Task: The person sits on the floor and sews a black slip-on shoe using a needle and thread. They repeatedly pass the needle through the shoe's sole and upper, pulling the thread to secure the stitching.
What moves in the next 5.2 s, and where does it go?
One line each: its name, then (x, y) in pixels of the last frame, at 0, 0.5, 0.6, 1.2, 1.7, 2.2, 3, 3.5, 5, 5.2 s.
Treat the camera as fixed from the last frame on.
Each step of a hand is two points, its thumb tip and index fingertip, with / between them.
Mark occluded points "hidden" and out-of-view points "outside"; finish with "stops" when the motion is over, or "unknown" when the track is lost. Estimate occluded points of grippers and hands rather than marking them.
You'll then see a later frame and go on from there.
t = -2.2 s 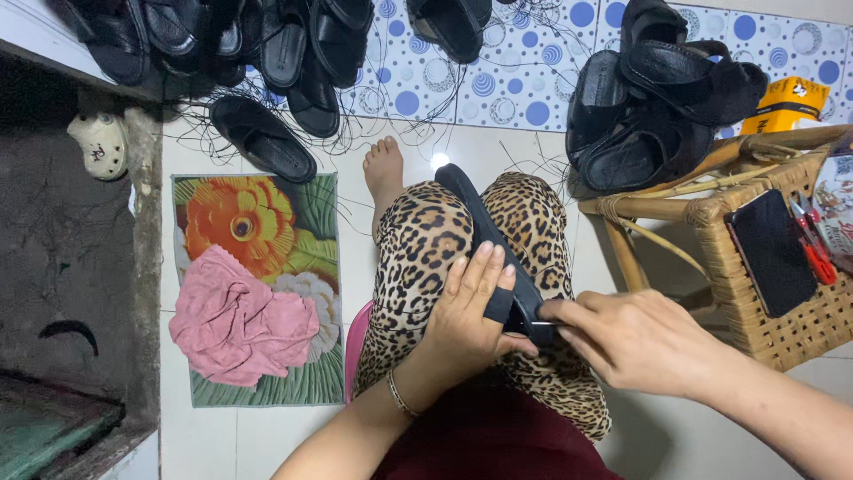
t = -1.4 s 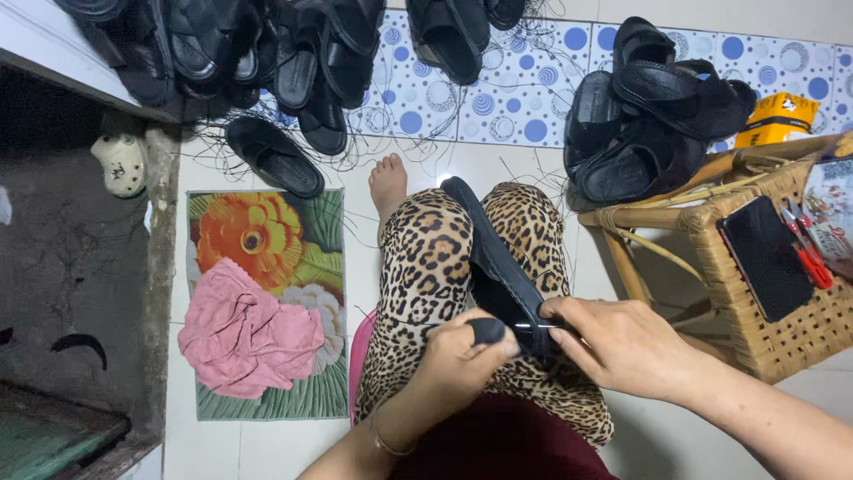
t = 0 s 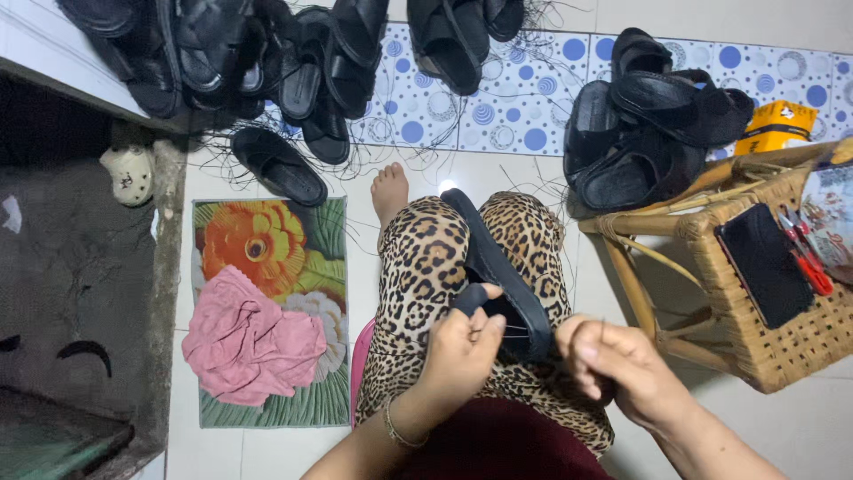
black slip-on sandal: (497, 273) (494, 271) (494, 271) (494, 271) (494, 271) (487, 264) (502, 257) (494, 252) stops
sewing awl needle: (594, 368) (594, 359) (594, 357) (593, 347) (580, 326) (587, 301) (595, 269) (539, 329) (527, 322) (523, 324)
black sewing thread: (514, 332) (510, 340) (509, 325) (384, 312) (484, 322) hidden hidden hidden hidden hidden
left hand: (499, 321)/(501, 298) (500, 340)/(502, 309) (474, 332)/(484, 318) (328, 272)/(358, 276) (438, 303)/(445, 282) (287, 314)/(272, 327) (368, 320)/(348, 338) (519, 351)/(483, 274) (485, 341)/(489, 338) (495, 351)/(502, 348)
right hand: (580, 350)/(585, 372) (545, 339)/(537, 340) (647, 268)/(635, 271) (570, 346)/(564, 353) (571, 287)/(574, 322) (482, 302)/(484, 253) (586, 284)/(589, 229) (572, 354)/(536, 323) (541, 336)/(538, 313) (540, 339)/(536, 314)

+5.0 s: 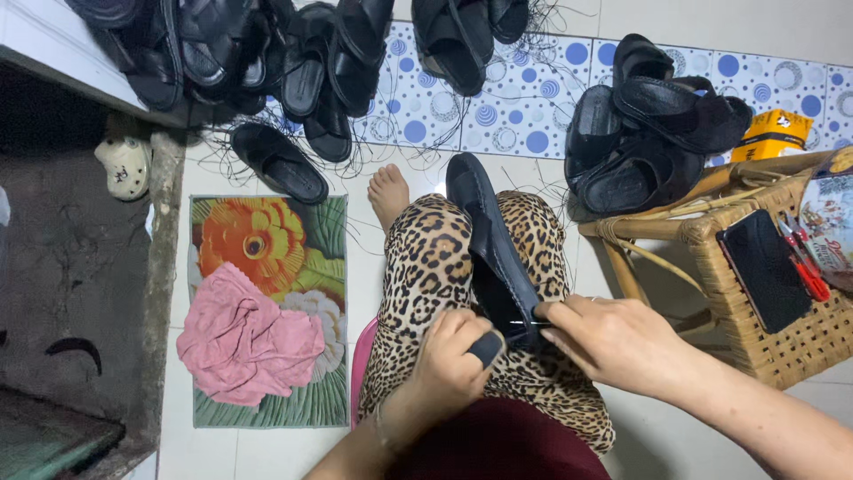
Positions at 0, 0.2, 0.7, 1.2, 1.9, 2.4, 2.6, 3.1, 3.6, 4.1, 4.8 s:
black slip-on sandal: (493, 252) (493, 252) (486, 250) (490, 250) (487, 249) (489, 252) (492, 250) (489, 246) (478, 236) (482, 230) (488, 256)
sewing awl needle: (532, 323) (528, 324) (530, 326) (531, 329) (532, 327) (524, 328) (542, 330) (596, 325) (628, 295) (650, 303) hidden
black sewing thread: hidden hidden (495, 325) (507, 339) (510, 342) (517, 335) (520, 332) (527, 324) (585, 294) (590, 302) (519, 338)
left hand: (492, 342)/(496, 338) (504, 351)/(510, 349) (479, 311)/(481, 285) (504, 349)/(494, 306) (514, 347)/(493, 303) (507, 340)/(487, 278) (512, 337)/(499, 268) (521, 343)/(506, 276) (575, 331)/(558, 283) (561, 335)/(545, 281) (500, 341)/(494, 314)
right hand: (546, 336)/(543, 314) (545, 339)/(542, 315) (695, 330)/(660, 286) (566, 348)/(530, 323) (573, 351)/(535, 319) (543, 341)/(535, 319) (579, 358)/(547, 323) (576, 324)/(570, 343) (615, 289)/(605, 298) (650, 293)/(657, 323) (524, 348)/(513, 331)

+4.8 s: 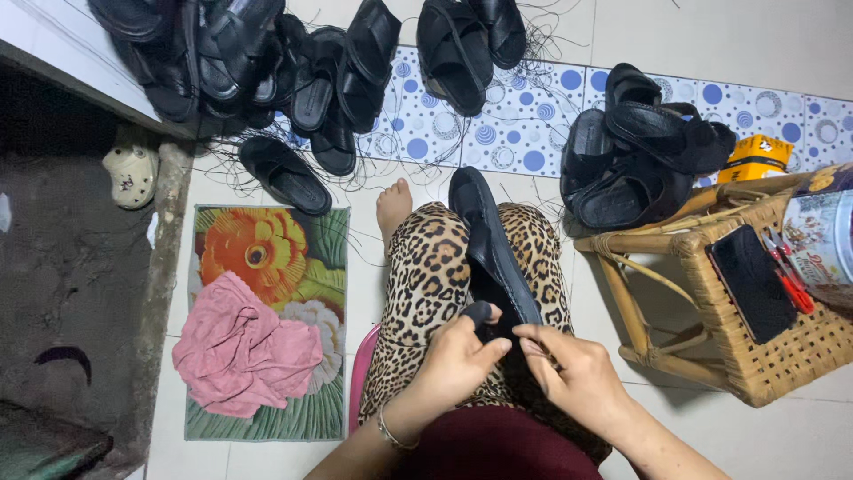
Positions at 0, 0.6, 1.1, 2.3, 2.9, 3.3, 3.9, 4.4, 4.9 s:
black sewing thread: (522, 340) (528, 351) (565, 320) (548, 324) (488, 311) (491, 313) (503, 313) (522, 357) (472, 296)
left hand: (504, 343)/(497, 317) (473, 326)/(461, 333) (512, 344)/(488, 335) (519, 331)/(501, 309) (457, 335)/(474, 361) (433, 333)/(485, 373) (484, 333)/(496, 335) (514, 366)/(492, 377) (429, 280)/(410, 312)
right hand: (527, 349)/(516, 333) (525, 348)/(524, 334) (563, 337)/(542, 339) (540, 334)/(542, 339) (522, 340)/(504, 331) (527, 341)/(505, 330) (534, 323)/(534, 318) (684, 240)/(687, 224) (558, 316)/(543, 333)

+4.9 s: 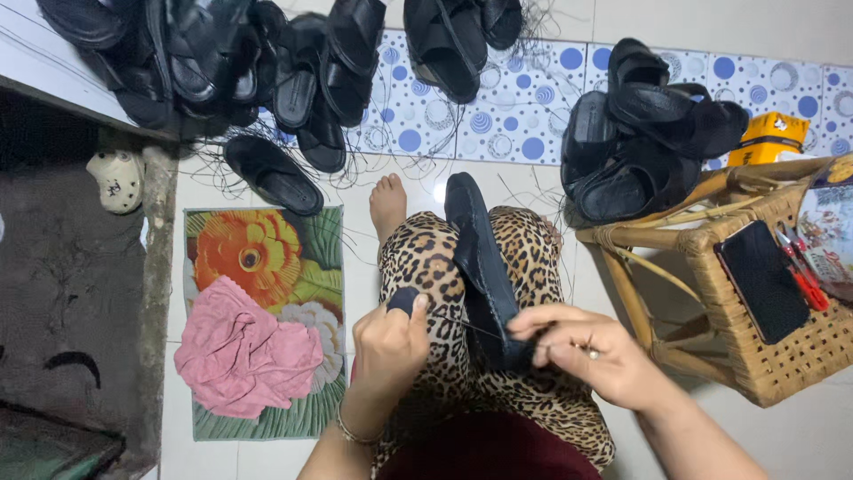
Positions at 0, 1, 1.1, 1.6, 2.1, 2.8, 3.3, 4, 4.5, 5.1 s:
black slip-on sandal: (485, 269) (479, 266) (484, 270) (508, 267) (502, 269) (496, 266) (491, 257) (494, 263) stops
sewing awl needle: hidden hidden hidden hidden (548, 354) (538, 353) (533, 347) (528, 349) (527, 354) (582, 354)
black sewing thread: (464, 324) hidden hidden hidden hidden hidden hidden hidden hidden (545, 357)
left hand: (420, 304)/(402, 338) (286, 337)/(275, 345) (324, 326)/(315, 324) (454, 373)/(437, 393) (526, 384)/(491, 307) (525, 374)/(489, 302) (530, 365)/(495, 295) (504, 371)/(497, 356) (502, 361)/(505, 341) (496, 347)/(493, 293)
right hand: (554, 353)/(539, 367) (490, 313)/(491, 259) (509, 312)/(504, 263) (520, 325)/(529, 280) (573, 386)/(541, 342) (572, 375)/(535, 348) (576, 377)/(534, 343) (539, 360)/(540, 345) (542, 366)/(535, 345) (571, 355)/(556, 348)

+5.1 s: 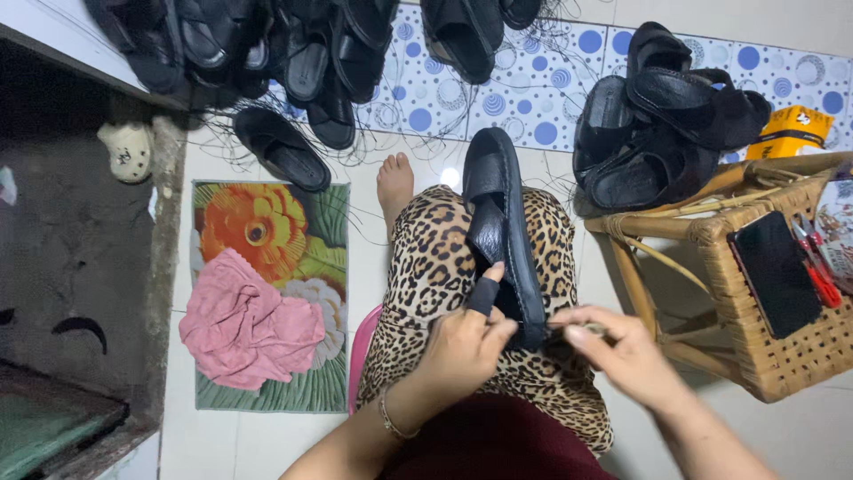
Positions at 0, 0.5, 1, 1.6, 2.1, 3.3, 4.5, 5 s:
sewing awl needle: (586, 331) (584, 358) (592, 334) (765, 262) hidden hidden (532, 315) (526, 315)
black sewing thread: (549, 332) (517, 336) (518, 328) (503, 327) (406, 296) hidden hidden hidden
left hand: (500, 319)/(499, 266) (504, 335)/(499, 290) (484, 328)/(492, 309) (469, 343)/(466, 348) (369, 268)/(404, 255) (312, 294)/(305, 306) (526, 339)/(501, 265) (506, 335)/(494, 299)
right hand: (575, 331)/(560, 324) (545, 355)/(522, 341) (564, 322)/(560, 321) (735, 244)/(724, 248) (551, 334)/(544, 326) (580, 329)/(555, 285) (555, 326)/(543, 324) (539, 326)/(535, 308)

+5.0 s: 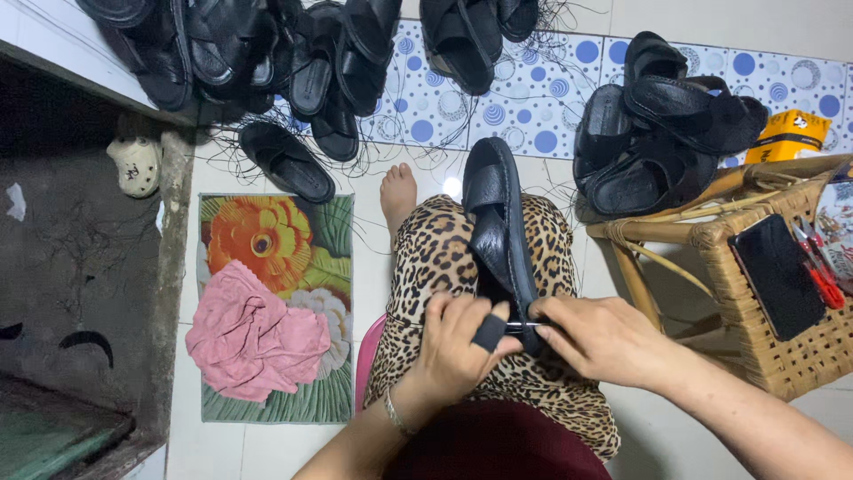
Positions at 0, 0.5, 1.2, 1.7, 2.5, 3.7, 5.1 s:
sewing awl needle: (529, 324) (531, 329) (537, 320) (541, 328) (597, 328) (592, 325) hidden
left hand: (510, 344)/(497, 308) (504, 337)/(512, 330) (545, 354)/(502, 279) (543, 344)/(516, 276) (541, 356)/(508, 283) (476, 329)/(478, 328) (512, 357)/(483, 374)
right hand: (542, 334)/(538, 317) (548, 339)/(538, 317) (582, 345)/(539, 316) (575, 341)/(534, 324) (602, 346)/(575, 315) (576, 334)/(569, 343) unknown

